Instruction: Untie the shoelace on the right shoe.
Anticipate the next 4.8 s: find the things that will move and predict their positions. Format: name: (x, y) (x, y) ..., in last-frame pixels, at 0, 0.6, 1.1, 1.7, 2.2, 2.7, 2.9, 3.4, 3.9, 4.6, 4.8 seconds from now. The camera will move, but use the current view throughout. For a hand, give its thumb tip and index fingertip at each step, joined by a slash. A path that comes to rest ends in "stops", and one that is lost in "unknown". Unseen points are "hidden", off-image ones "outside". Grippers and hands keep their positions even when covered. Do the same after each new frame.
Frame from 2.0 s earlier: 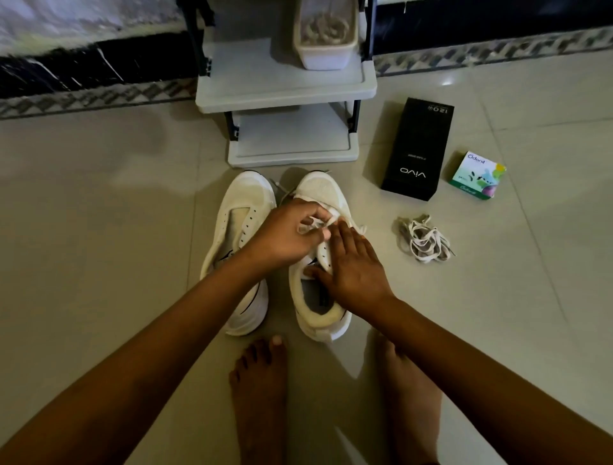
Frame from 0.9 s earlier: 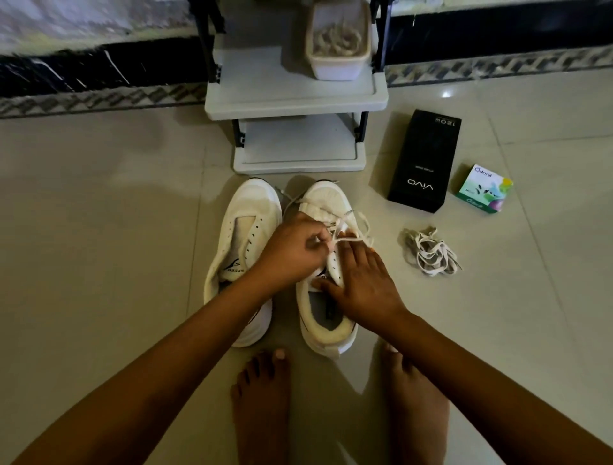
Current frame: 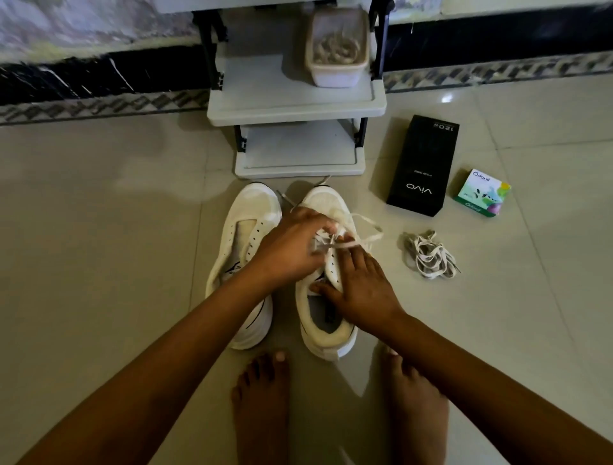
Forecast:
white shoelace: (341, 235) (341, 236) (345, 231) (354, 233) (344, 232) (341, 232) (345, 230) (341, 231) (361, 195) (316, 231) (320, 234)
left hand: (333, 253)/(336, 232) (331, 251)/(334, 235) (334, 233)/(337, 239) (347, 238)/(354, 236) (325, 241)/(325, 244) (322, 253)/(325, 242) (329, 246)/(329, 243) (320, 240)/(320, 236) (347, 181)/(350, 160) (331, 283)/(320, 232) (330, 282)/(319, 232)
right hand: (314, 281)/(338, 233) (310, 280)/(339, 229) (317, 279)/(344, 231) (310, 280)/(336, 238) (311, 281)/(336, 236) (312, 280)/(338, 229) (309, 281)/(335, 235) (312, 280)/(335, 231) (308, 280)/(330, 229) (314, 232)/(320, 237) (319, 248)/(326, 237)

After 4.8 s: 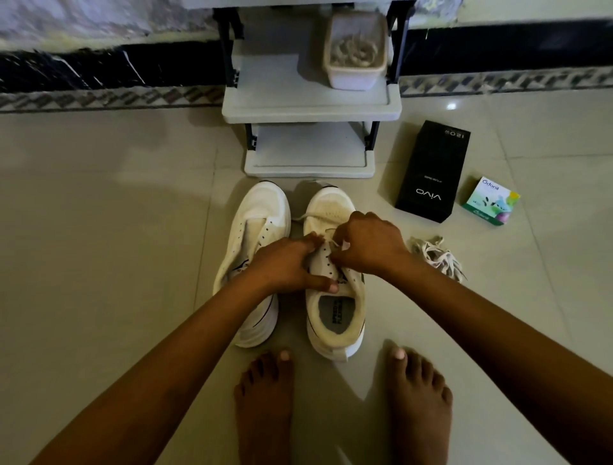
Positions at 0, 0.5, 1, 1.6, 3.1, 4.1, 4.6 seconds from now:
white shoelace: (329, 236) (329, 233) (331, 229) (333, 227) (340, 225) (333, 224) (326, 227)
right hand: (328, 249)/(335, 239) (326, 245)/(327, 234) (328, 220)/(330, 229) (331, 215)/(335, 227) (333, 211)/(331, 213) (326, 205)/(324, 215) (334, 236)/(341, 234)

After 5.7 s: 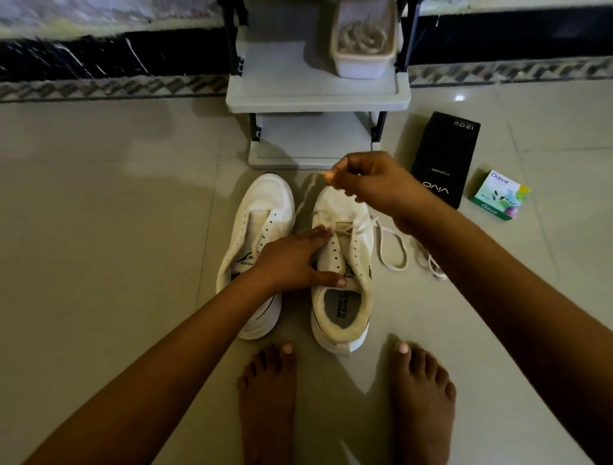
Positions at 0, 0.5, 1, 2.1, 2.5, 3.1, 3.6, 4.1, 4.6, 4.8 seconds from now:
white shoelace: (337, 217) (333, 223) (330, 218) (331, 221) (333, 223) (326, 225) (330, 216) (323, 222) stops
right hand: (323, 171)/(325, 180) (339, 236)/(344, 219) (335, 222)/(340, 221) (336, 219)/(347, 222) (340, 235)/(348, 220) (334, 229)/(338, 215) (331, 209)/(329, 212) (343, 229)/(350, 226) (338, 235)/(348, 220) (340, 223)/(345, 223)

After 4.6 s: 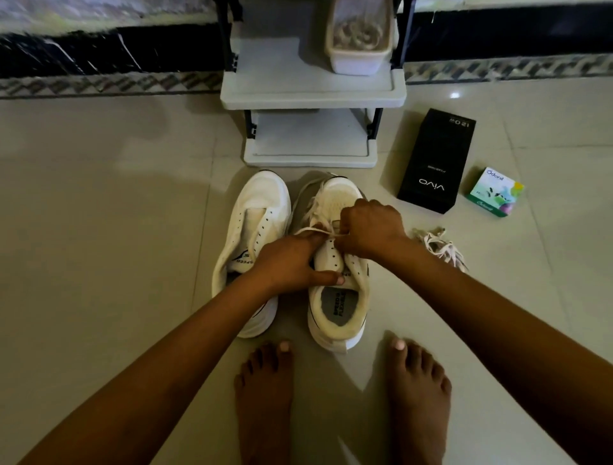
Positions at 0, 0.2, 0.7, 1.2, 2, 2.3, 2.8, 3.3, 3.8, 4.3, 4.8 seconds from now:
white shoelace: (320, 222) (320, 219) (318, 221) (321, 224) (323, 219) (324, 212) (316, 214) (323, 182) (321, 209) (347, 221) (346, 221)
left hand: (345, 277)/(336, 228) (345, 276)/(334, 220) (345, 277)/(338, 225) (345, 277)/(337, 225) (345, 277)/(339, 224) (344, 275)/(333, 219) (346, 276)/(336, 217) (348, 278)/(332, 219) (326, 249)/(317, 200) (339, 231)/(341, 229) (340, 223)/(338, 223)
right hand: (335, 233)/(344, 218) (336, 220)/(341, 220) (336, 227)/(343, 217) (331, 242)/(336, 222) (337, 229)/(346, 215) (343, 197)/(338, 205) (334, 222)/(348, 215) (335, 137)/(326, 140) (339, 255)/(352, 211) (328, 280)/(352, 224) (332, 277)/(356, 224)

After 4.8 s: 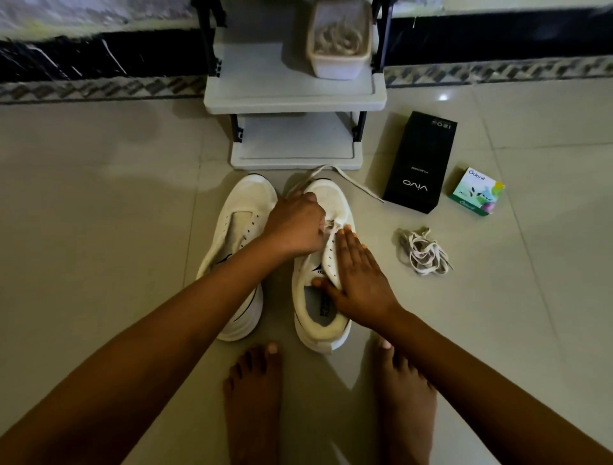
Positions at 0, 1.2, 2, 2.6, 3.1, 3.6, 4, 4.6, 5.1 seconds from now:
white shoelace: (331, 222) (338, 224) (352, 215) (348, 219) (345, 230) (344, 228) (346, 210) (349, 209) (344, 213)
left hand: (325, 224)/(324, 224) (319, 230)/(320, 231) (346, 219)/(352, 219) (334, 218)/(340, 221) (321, 233)/(323, 231) (319, 236)/(323, 226) (337, 223)/(341, 213) (347, 215)/(346, 214) (333, 230)/(331, 230)

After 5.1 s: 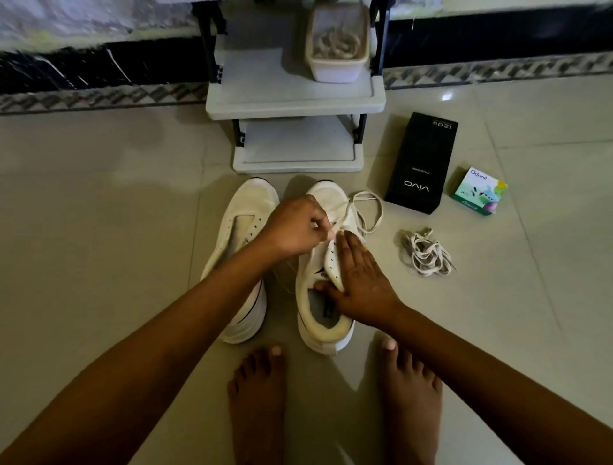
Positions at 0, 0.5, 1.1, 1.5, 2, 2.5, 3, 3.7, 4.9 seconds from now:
left hand: (335, 232)/(332, 232) (336, 206)/(336, 158) (328, 236)/(322, 227) (324, 236)/(326, 225) (338, 235)/(336, 228) (333, 232)/(331, 226) (318, 221)/(319, 218) (320, 223)/(319, 219) (319, 243)/(322, 225)

